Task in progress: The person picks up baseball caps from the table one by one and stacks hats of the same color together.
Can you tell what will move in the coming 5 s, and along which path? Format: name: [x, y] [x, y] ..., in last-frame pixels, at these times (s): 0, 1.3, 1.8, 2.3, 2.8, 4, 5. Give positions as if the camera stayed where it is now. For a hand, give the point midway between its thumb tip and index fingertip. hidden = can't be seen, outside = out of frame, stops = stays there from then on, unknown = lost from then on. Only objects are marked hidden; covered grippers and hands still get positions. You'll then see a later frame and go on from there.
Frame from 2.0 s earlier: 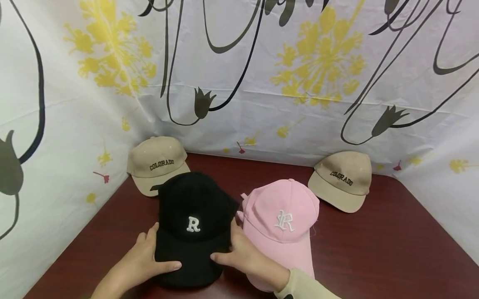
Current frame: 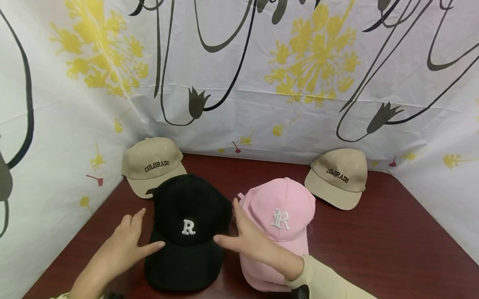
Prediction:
left hand: [158, 227] [151, 195] [145, 189] [138, 188] [135, 186] [146, 185] [149, 182]
right hand: [229, 215] [188, 169] [159, 163] [147, 164] [146, 164] [169, 174] [172, 177]

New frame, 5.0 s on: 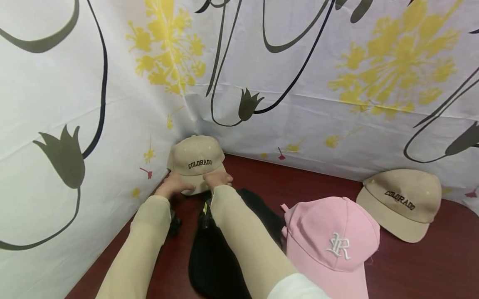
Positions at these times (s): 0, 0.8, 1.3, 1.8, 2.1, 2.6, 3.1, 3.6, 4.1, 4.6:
beige Colorado baseball cap: [197, 162] [196, 162] [191, 157] [187, 149] [194, 143] [220, 143] [252, 146] [292, 151] [333, 162] [369, 176]
left hand: [194, 181] [185, 184] [181, 179] [172, 165] [179, 159] [202, 159] [234, 162] [270, 166] [308, 177] [340, 191]
right hand: [217, 178] [215, 178] [215, 172] [212, 167] [218, 157] [245, 152] [277, 158] [320, 162] [367, 176] [405, 193]

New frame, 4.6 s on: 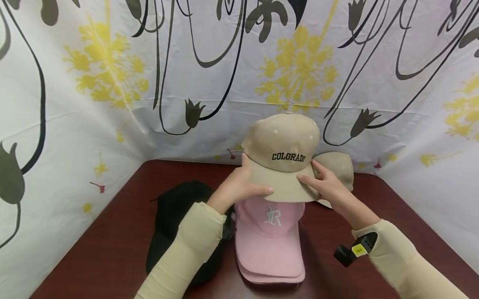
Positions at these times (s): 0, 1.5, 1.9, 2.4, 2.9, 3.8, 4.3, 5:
beige Colorado baseball cap: [283, 156] [346, 212] [351, 227] [350, 235] [349, 240] stops
left hand: [261, 169] [323, 220] [328, 234] [335, 248] [331, 251] [332, 256] [339, 241] [336, 212]
right hand: [309, 165] [375, 226] [380, 242] [377, 253] [368, 255] [372, 257] [391, 244] [387, 212]

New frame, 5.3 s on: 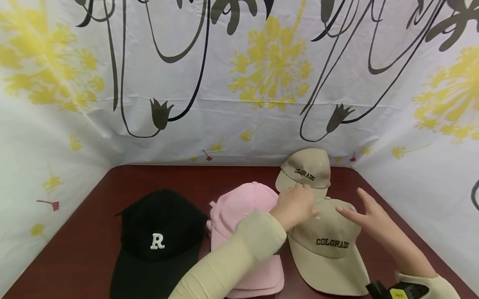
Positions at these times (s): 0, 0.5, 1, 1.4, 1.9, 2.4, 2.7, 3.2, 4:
left hand: [317, 206] [318, 188] [320, 186] [319, 183] [303, 178] [296, 183] [292, 180] stops
right hand: [354, 197] [344, 178] [341, 169] [332, 170] [327, 171] [326, 176] [323, 176] [323, 177] [333, 175]

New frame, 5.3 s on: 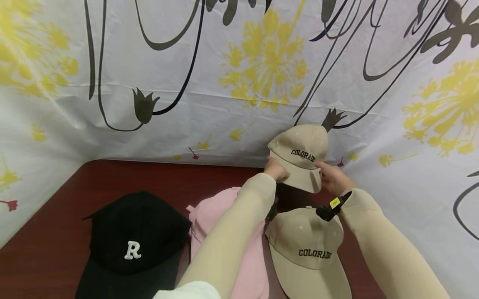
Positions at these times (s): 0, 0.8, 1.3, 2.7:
beige Colorado baseball cap: [299, 156] [307, 151] [313, 161] hidden
left hand: [284, 167] [290, 163] [292, 172] unknown
right hand: [322, 166] [334, 161] [338, 175] unknown

